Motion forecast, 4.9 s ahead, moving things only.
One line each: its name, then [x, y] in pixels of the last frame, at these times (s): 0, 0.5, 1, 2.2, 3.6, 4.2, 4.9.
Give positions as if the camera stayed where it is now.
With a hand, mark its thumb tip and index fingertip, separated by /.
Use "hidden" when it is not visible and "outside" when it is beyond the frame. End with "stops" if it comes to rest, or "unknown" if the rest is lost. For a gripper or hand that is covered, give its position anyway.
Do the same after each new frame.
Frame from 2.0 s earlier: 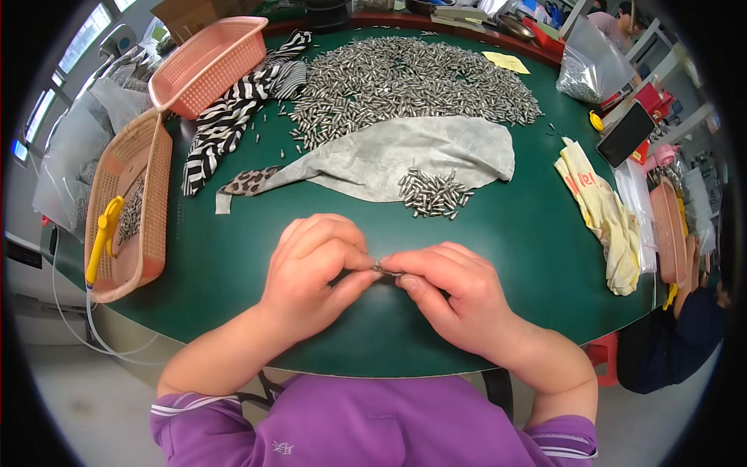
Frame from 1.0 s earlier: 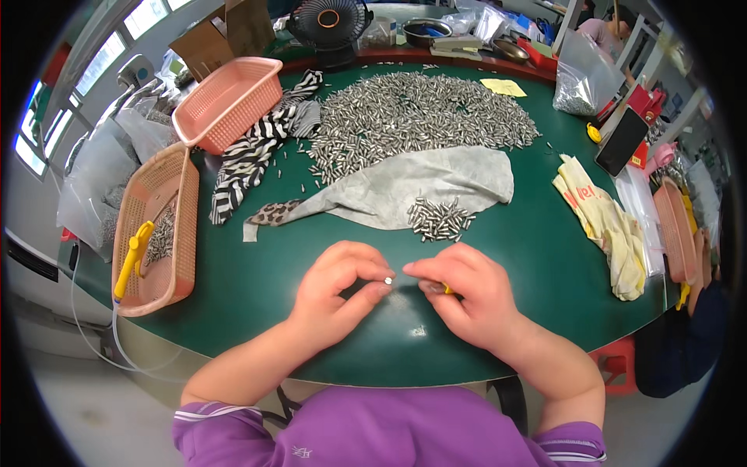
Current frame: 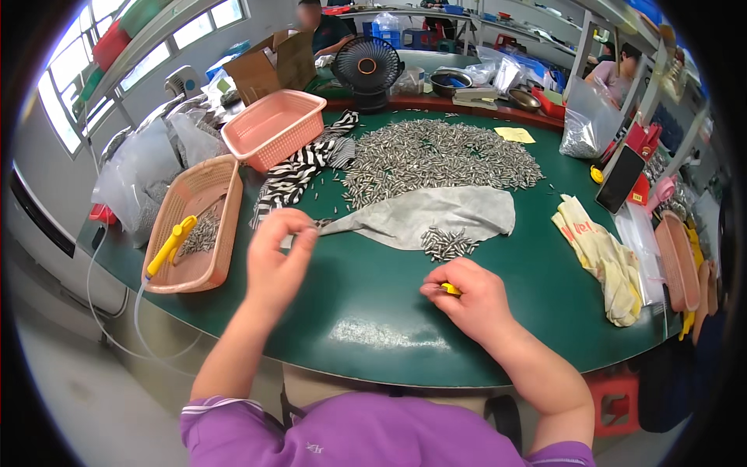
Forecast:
yellow utility knife: [451, 288] [475, 267] [492, 245] [435, 278] [433, 297] stops
handful of small metal parts: hidden hidden hidden [384, 286] [392, 302] [392, 311] [389, 298]
left hand: [313, 232]/[307, 232] [193, 216]/[190, 228] [396, 243]/[409, 235] [387, 291]/[385, 279] [386, 303]/[388, 295] [387, 312]/[388, 305] [385, 302]/[384, 294]
right hand: [427, 295]/[429, 284] [452, 262]/[448, 242] [467, 237]/[468, 217] [432, 283]/[422, 264] [423, 311]/[410, 295] [424, 309]/[408, 289] unknown

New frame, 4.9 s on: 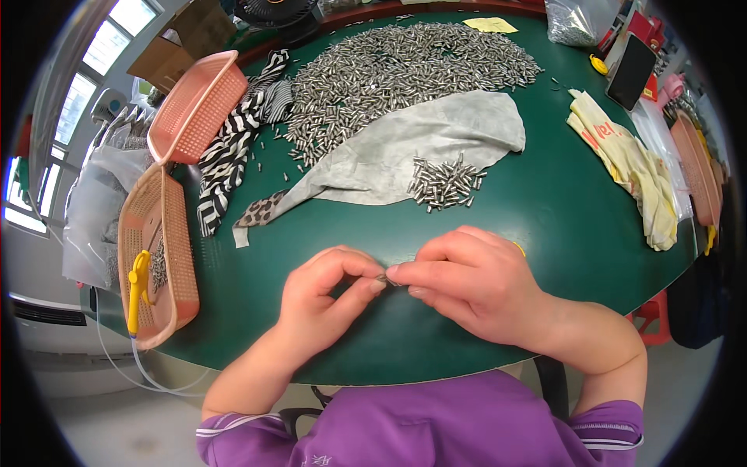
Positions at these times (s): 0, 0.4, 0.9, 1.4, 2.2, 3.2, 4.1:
yellow utility knife: [437, 269] [437, 269] [448, 267] [451, 261] [454, 251] [457, 258] [439, 273]

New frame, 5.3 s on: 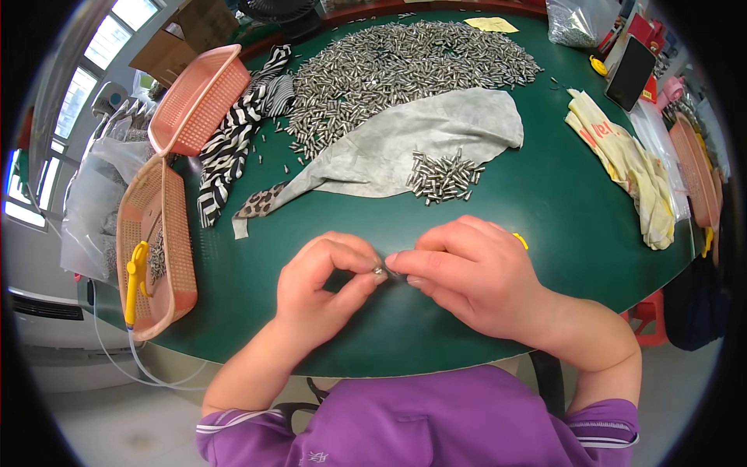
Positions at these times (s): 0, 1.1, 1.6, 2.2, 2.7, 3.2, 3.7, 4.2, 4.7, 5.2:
yellow utility knife: [449, 259] [447, 263] [446, 261] [447, 261] [447, 263] [448, 261] [454, 252] [428, 287] [486, 190] [492, 200]
handful of small metal parts: [379, 270] [380, 274] [377, 273] [379, 271] [380, 270] [379, 267] [343, 225] hidden hidden hidden
left hand: [376, 277]/[363, 268] [379, 279]/[366, 272] [380, 279]/[363, 272] [379, 277]/[364, 269] [379, 276]/[368, 266] [378, 273]/[369, 263] [342, 238]/[336, 214] [138, 255]/[142, 258] [398, 187]/[399, 168] [384, 186]/[378, 176]
right hand: [417, 284]/[402, 264] [414, 284]/[395, 269] [413, 287]/[399, 269] [415, 287]/[400, 267] [415, 287]/[402, 268] [416, 282]/[402, 265] [423, 260]/[416, 237] [405, 299]/[415, 282] [455, 189]/[450, 172] [461, 197]/[452, 182]

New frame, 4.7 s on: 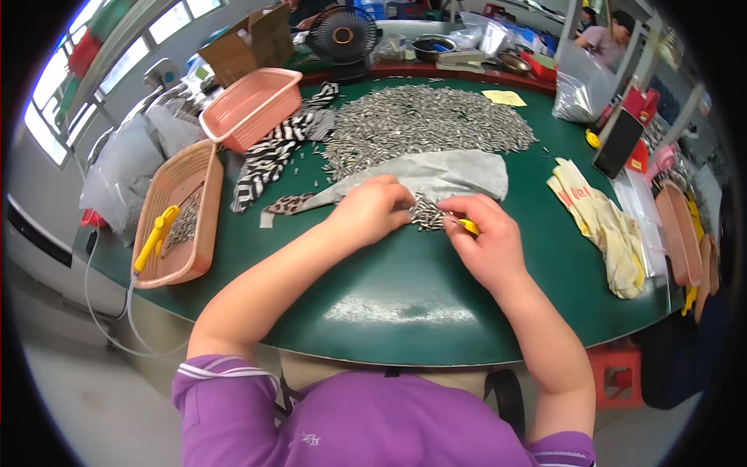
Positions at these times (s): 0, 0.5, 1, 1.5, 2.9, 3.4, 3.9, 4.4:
yellow utility knife: [469, 225] [473, 234] [473, 239] [472, 242] [217, 256] [270, 245] [416, 305] [449, 300]
peach plastic basket with metal parts: [180, 215] [180, 215] [180, 215] [180, 215] [182, 221] [192, 226] stops
yellow air blow gun: [158, 233] [158, 233] [158, 233] [164, 217] [150, 197] [143, 202] [129, 213] [126, 237]
left hand: [404, 218]/[407, 204] [394, 212]/[391, 204] [168, 272]/[163, 268] [158, 237]/[155, 233] [149, 220]/[147, 219] [143, 227]/[136, 223] [142, 246]/[137, 246] [193, 242]/[192, 234]
right hand: [446, 221]/[444, 208] [450, 229]/[445, 216] [456, 235]/[451, 225] [455, 237]/[449, 229] [205, 272]/[193, 264] [258, 255]/[229, 245] [396, 294]/[363, 287] [425, 293]/[397, 285]

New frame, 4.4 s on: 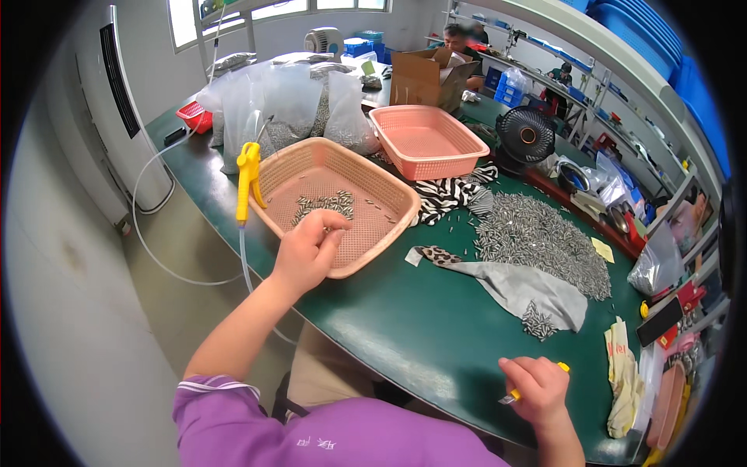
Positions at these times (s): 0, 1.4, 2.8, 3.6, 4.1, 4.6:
yellow utility knife: [531, 386] [510, 403] [485, 384] [478, 379] [478, 378] [498, 379]
left hand: [335, 230]/[341, 223] [235, 240]/[233, 237] [461, 381]/[464, 373] [457, 377]/[459, 370] stops
right hand: [512, 376]/[505, 363] [489, 395]/[484, 388] [490, 394]/[491, 376] [483, 389]/[485, 374] stops

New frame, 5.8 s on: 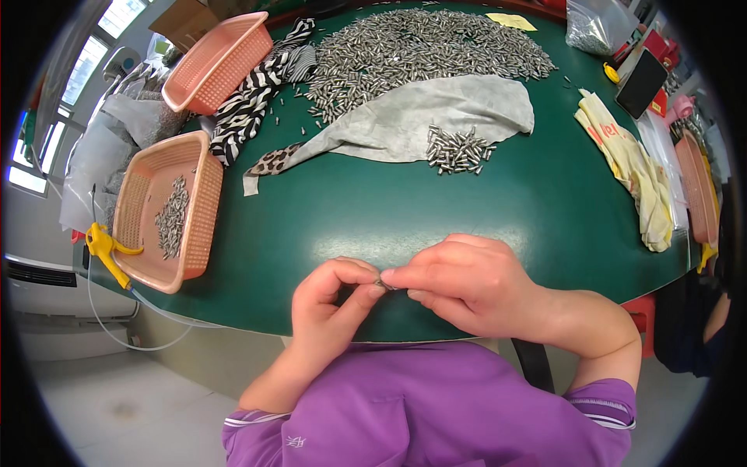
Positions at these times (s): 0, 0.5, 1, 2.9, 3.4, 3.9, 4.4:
yellow utility knife: [397, 288] [439, 259] [398, 288] [398, 290] [431, 270] [398, 289] [404, 281]
right hand: [416, 294]/[397, 279] [426, 274]/[395, 260] [418, 292]/[398, 277] [416, 293]/[397, 278] [422, 290]/[396, 278] [421, 292]/[393, 278] [427, 282]/[396, 268]

